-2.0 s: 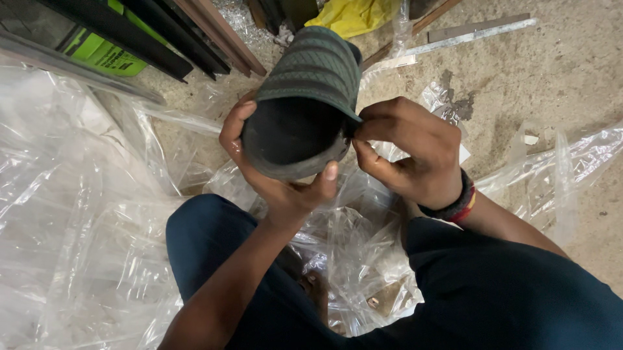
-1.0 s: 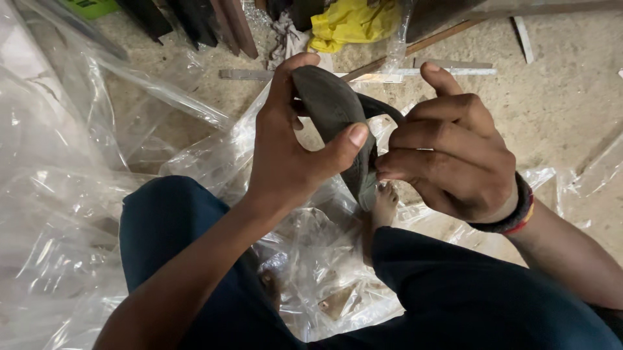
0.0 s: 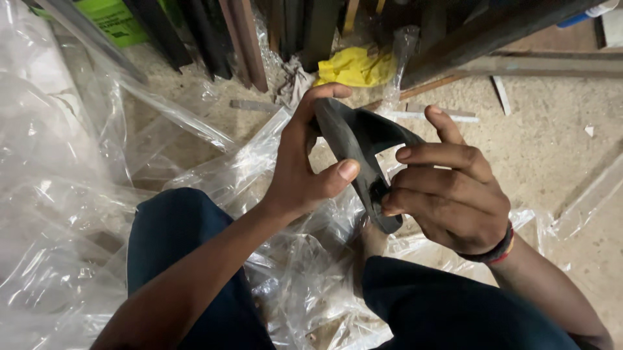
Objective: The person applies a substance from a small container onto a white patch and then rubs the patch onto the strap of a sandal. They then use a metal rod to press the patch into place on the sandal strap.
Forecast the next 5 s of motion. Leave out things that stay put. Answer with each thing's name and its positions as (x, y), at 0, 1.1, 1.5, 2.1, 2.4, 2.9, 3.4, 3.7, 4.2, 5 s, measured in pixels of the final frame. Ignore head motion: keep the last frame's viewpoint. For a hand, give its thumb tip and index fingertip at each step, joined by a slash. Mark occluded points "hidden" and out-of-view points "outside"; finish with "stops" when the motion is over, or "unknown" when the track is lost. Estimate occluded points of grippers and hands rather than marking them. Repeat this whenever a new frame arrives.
dark sandal with green strap: (362, 156) outside outside outside outside outside (612, 203) (589, 188) (484, 182) (407, 182)
left hand: (354, 167)/(342, 99) outside outside outside outside outside outside outside/(601, 58) (520, 131)/(512, 73) (414, 185)/(414, 113)
right hand: (378, 208)/(383, 202) (557, 270)/(614, 267) (563, 280)/outside (582, 278)/outside (575, 275)/outside (558, 267)/outside (552, 255)/outside (537, 235)/outside (486, 200)/(584, 125) (420, 181)/(463, 151)

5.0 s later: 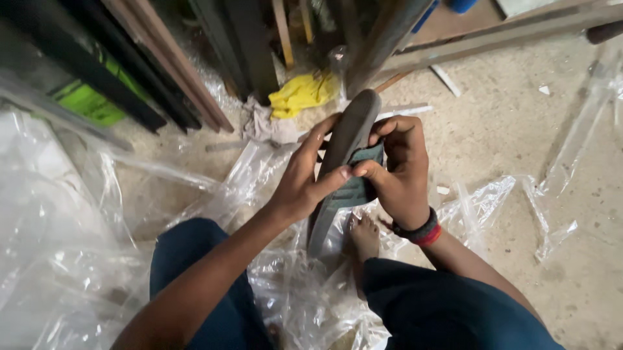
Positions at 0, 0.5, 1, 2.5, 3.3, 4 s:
dark sandal with green strap: (346, 170) (330, 173) (318, 207) (291, 154) (285, 167) (319, 197)
left hand: (351, 171)/(337, 113) (335, 174)/(321, 126) (321, 186)/(321, 175) (298, 134)/(291, 112) (282, 156)/(278, 132) (330, 181)/(319, 163)
right hand: (353, 166)/(382, 132) (338, 177)/(363, 146) (345, 181)/(344, 174) unknown

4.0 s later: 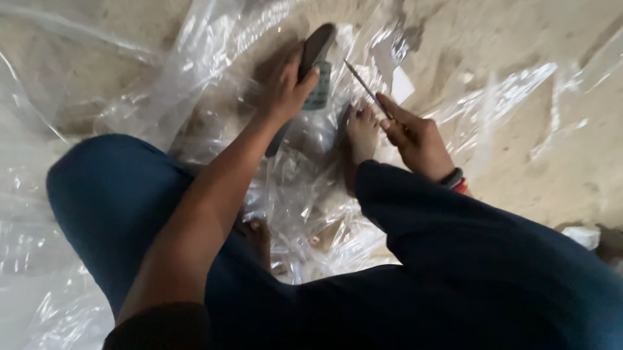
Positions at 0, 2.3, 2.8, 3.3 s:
metal rod tool with yellow handle: (370, 92) (354, 106) (354, 107) (352, 99)
right hand: (384, 126)/(382, 100) (367, 132)/(365, 108) (368, 127)/(362, 108) (364, 121)/(360, 101)

